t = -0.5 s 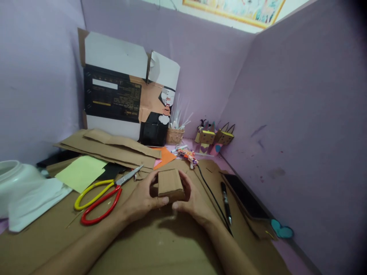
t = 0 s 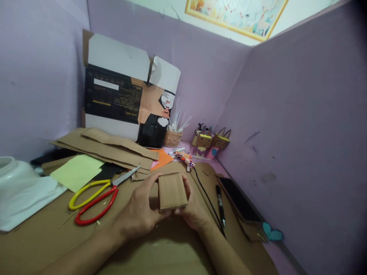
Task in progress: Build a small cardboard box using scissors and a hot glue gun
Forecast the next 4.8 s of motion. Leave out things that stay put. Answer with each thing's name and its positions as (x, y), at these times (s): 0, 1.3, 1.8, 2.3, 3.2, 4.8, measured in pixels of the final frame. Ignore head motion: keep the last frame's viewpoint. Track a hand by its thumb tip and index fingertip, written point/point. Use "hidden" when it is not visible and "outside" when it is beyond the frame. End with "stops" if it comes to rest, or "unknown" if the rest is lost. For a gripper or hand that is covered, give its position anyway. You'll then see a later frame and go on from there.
small brown cardboard box: (171, 192) (182, 185) (184, 184) (184, 184) (174, 184) (161, 192)
scissors with red and yellow handles: (110, 188) (112, 185) (112, 189) (144, 187) (139, 182) (147, 184)
left hand: (170, 207)/(165, 176) (107, 193)/(114, 189) (110, 190)/(109, 191) (143, 190)/(149, 179) (134, 184)/(142, 170) (161, 197)/(152, 178)
right hand: (175, 216)/(178, 175) (192, 183)/(185, 175) (195, 176)/(186, 171) (188, 182)/(189, 168) (180, 183)/(182, 175) (155, 204)/(163, 180)

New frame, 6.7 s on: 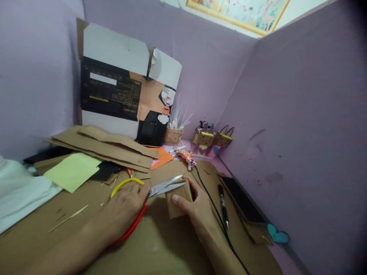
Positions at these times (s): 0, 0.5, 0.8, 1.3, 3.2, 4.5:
small brown cardboard box: (178, 199) (179, 199) (173, 205) (177, 200) (169, 203) (164, 208)
scissors with red and yellow handles: (146, 196) (146, 196) (148, 195) (146, 193) (142, 183) (143, 189)
left hand: (133, 195)/(150, 187) (135, 197)/(150, 189) (136, 198)/(149, 193) (137, 195)/(149, 184) (154, 189)/(150, 183) (164, 198)/(152, 188)
right hand: (173, 196)/(181, 177) (174, 196)/(180, 178) (167, 203)/(175, 180) (171, 196)/(178, 180) (173, 195)/(171, 181) (168, 194)/(169, 187)

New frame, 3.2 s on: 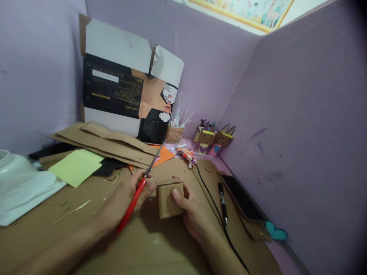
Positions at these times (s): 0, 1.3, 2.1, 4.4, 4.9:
small brown cardboard box: (170, 199) (165, 204) hidden (146, 186) (146, 185)
scissors with red and yellow handles: (144, 180) (145, 185) hidden (129, 171) (129, 171)
floral-patterned hot glue gun: (186, 154) (186, 154) (186, 153) (177, 180) (178, 180)
left hand: (156, 185)/(152, 179) (165, 194)/(154, 184) unknown
right hand: (174, 191)/(172, 178) (169, 191)/(170, 183) (189, 156)/(192, 159) (171, 193)/(171, 195) (171, 193)/(172, 197)

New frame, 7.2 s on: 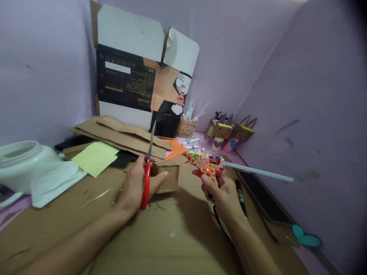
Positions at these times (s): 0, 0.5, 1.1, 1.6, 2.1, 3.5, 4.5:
small brown cardboard box: (165, 178) (173, 177) (178, 169) (182, 187) (184, 185) (208, 165) (186, 173)
scissors with red and yellow handles: (149, 163) (161, 171) (150, 166) (121, 161) (119, 163) (125, 165) (131, 164)
floral-patterned hot glue gun: (207, 163) (192, 157) (193, 162) stops
left hand: (165, 172)/(154, 162) (171, 180)/(161, 164) (170, 172)/(160, 165) (146, 150)/(141, 154) (145, 149)/(141, 154) (156, 171)/(153, 163) unknown
right hand: (201, 173)/(196, 173) (193, 160)/(195, 169) (185, 173)/(182, 155) (183, 191)/(176, 169) (183, 188)/(178, 169) (213, 163)/(209, 155) (200, 174)/(190, 166)

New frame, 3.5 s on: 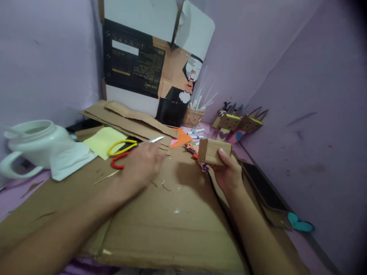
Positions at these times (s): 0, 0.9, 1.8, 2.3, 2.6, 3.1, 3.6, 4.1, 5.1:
small brown cardboard box: (214, 153) (193, 158) (188, 166) (187, 163) (176, 153) (179, 155) (187, 165) (180, 169) (182, 155)
right hand: (219, 151)/(216, 144) (207, 160)/(197, 153) (206, 168)/(199, 160) (201, 172)/(197, 177) (230, 180)/(223, 194) (211, 164)/(213, 157) (184, 182)/(192, 152) (198, 156)/(191, 149) (214, 160)/(209, 142)

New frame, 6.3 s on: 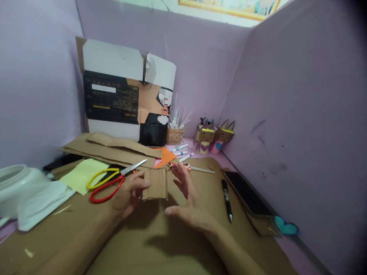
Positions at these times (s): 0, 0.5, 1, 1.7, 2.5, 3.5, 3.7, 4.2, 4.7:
small brown cardboard box: (155, 184) (162, 196) (159, 184) (164, 187) (164, 186) (164, 190) (166, 190) (163, 190) (166, 191)
left hand: (152, 185)/(159, 173) (156, 199)/(164, 177) (163, 184)/(154, 180) (153, 202)/(157, 171) unknown
right hand: (165, 208)/(175, 165) (166, 200)/(168, 175) (159, 217)/(165, 174) (163, 200)/(172, 169) (167, 193)/(171, 174) (176, 184)/(174, 185) (175, 187)/(175, 189) (188, 178)/(186, 185) (172, 189)/(176, 194)

